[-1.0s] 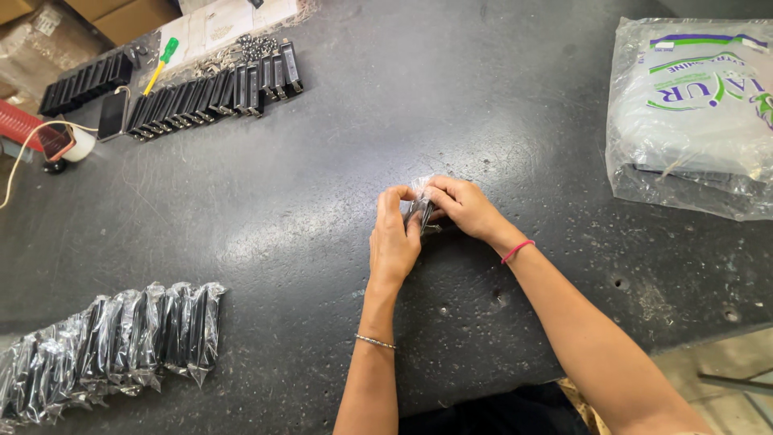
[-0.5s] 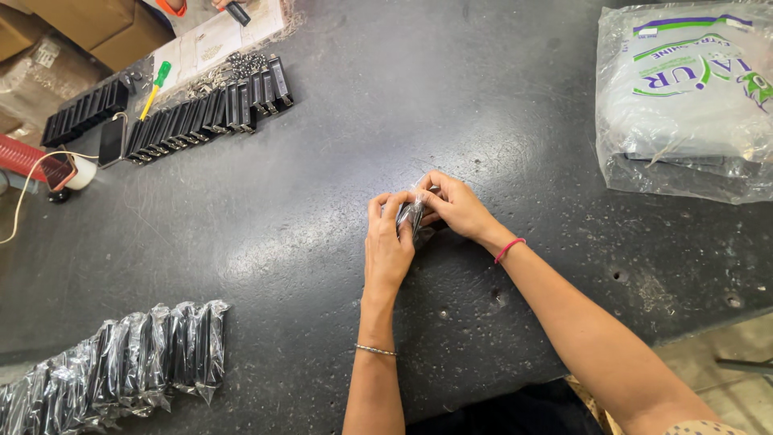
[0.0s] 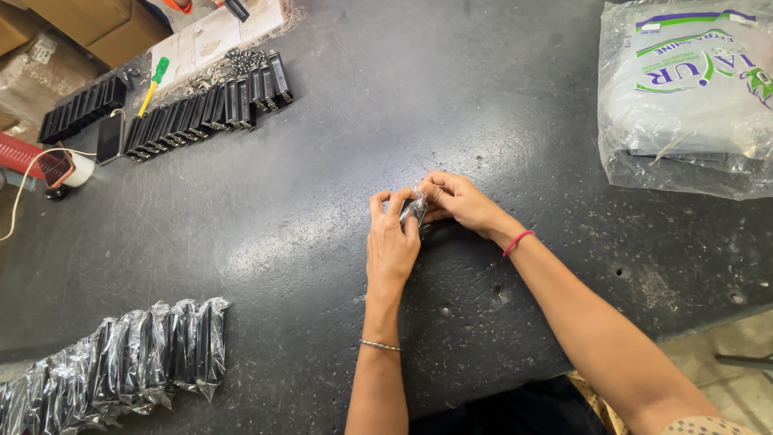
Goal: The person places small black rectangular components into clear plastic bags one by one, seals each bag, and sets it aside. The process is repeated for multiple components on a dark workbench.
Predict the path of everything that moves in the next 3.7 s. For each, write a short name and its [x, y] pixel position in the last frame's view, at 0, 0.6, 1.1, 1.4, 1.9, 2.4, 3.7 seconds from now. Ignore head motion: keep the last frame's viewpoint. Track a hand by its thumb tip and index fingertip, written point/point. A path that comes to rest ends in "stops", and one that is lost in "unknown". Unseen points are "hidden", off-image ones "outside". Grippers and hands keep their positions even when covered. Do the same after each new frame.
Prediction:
black rectangular component in clear plastic bag: [414, 211] [418, 214] [417, 212] [416, 209] [415, 212] [415, 212] [399, 199]
left hand: [410, 216]/[411, 193] [416, 218]/[416, 195] [410, 220]/[408, 192] [411, 215]/[406, 193] [413, 213]/[407, 197] [411, 215]/[411, 196] [400, 219]/[388, 196]
right hand: [426, 185]/[420, 198] [425, 196]/[426, 202] [419, 196]/[421, 199] [417, 193]/[420, 197] [422, 198]/[419, 202] [420, 196]/[418, 200] [425, 181]/[422, 180]

